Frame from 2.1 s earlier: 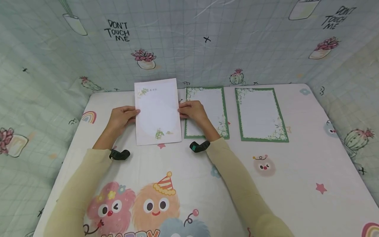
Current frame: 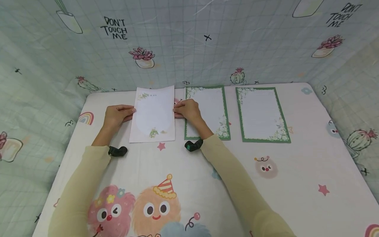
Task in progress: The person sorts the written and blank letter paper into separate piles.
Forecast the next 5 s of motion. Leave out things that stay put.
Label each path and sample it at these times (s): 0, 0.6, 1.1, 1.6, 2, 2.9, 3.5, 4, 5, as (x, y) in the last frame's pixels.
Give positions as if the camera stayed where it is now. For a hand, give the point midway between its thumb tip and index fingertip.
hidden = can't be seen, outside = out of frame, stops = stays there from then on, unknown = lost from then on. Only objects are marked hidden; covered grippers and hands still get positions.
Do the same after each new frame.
left hand: (132, 108) (129, 106) (141, 106) (156, 107) (165, 109) (179, 112) (183, 112) (185, 113) (187, 112)
right hand: (172, 108) (173, 107) (188, 106) (214, 109) (228, 111) (230, 112) (229, 112) stops

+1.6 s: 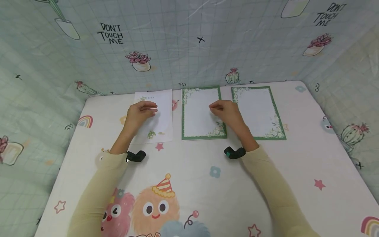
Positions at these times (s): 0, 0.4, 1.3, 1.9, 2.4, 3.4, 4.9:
left hand: (153, 108) (162, 110) (176, 113) (180, 113) (182, 114) (183, 112) (180, 110)
right hand: (209, 108) (223, 110) (226, 112) (224, 111) (223, 110) (222, 110) (219, 110)

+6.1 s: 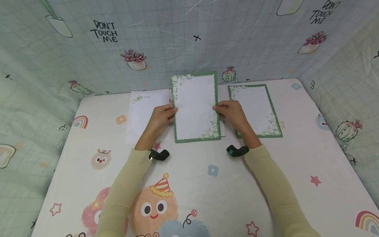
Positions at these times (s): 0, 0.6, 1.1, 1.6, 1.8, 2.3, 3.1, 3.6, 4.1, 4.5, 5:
green-bordered letter paper: (196, 107) (196, 107) (195, 107) (195, 107) (195, 107) (197, 108) (206, 107) (214, 106) (222, 106) (228, 106) (236, 105)
left hand: (176, 109) (175, 110) (175, 109) (174, 110) (174, 110) (177, 110) (185, 109) (193, 106) (200, 108) (206, 107) (215, 106)
right hand: (213, 107) (213, 108) (213, 108) (212, 108) (212, 108) (215, 109) (223, 108) (231, 107) (239, 107) (246, 108) (254, 106)

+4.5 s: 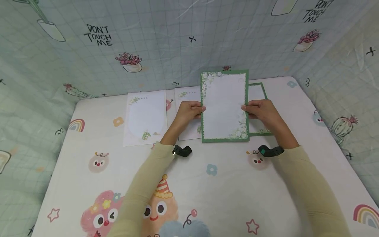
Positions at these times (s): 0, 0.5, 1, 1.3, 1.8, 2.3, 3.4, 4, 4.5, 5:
green-bordered letter paper: (225, 106) (233, 105) (239, 105) (243, 106) (250, 109) (256, 113) (256, 109) (252, 107) stops
left hand: (203, 107) (211, 107) (218, 108) (223, 110) (231, 112) (236, 112) (237, 108) (232, 105) (231, 105) (229, 106)
right hand: (243, 107) (250, 106) (257, 102) (261, 102) (268, 103) (274, 108) (275, 105) (271, 103) stops

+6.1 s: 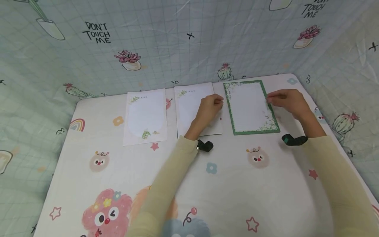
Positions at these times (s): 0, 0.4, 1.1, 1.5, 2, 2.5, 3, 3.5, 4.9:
left hand: (222, 102) (209, 102) (181, 107) (174, 111) (171, 114) (173, 115) (175, 113) (177, 109) (177, 106)
right hand: (267, 97) (258, 98) (237, 104) (229, 106) (221, 106) (218, 106) (217, 106) (215, 104) (212, 107)

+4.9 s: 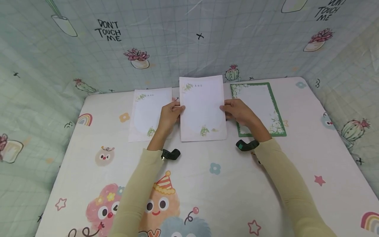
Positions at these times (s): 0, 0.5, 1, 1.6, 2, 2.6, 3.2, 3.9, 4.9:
white letter paper with small green drawings: (203, 109) (202, 108) (200, 107) (199, 105) (197, 104) (197, 105) (193, 104) (186, 106) (177, 108)
left hand: (183, 106) (184, 107) (182, 105) (180, 103) (179, 103) (177, 105) (173, 105) (166, 106) (157, 107)
right hand: (219, 108) (222, 110) (219, 109) (217, 103) (215, 102) (214, 103) (211, 103) (205, 103) (195, 105)

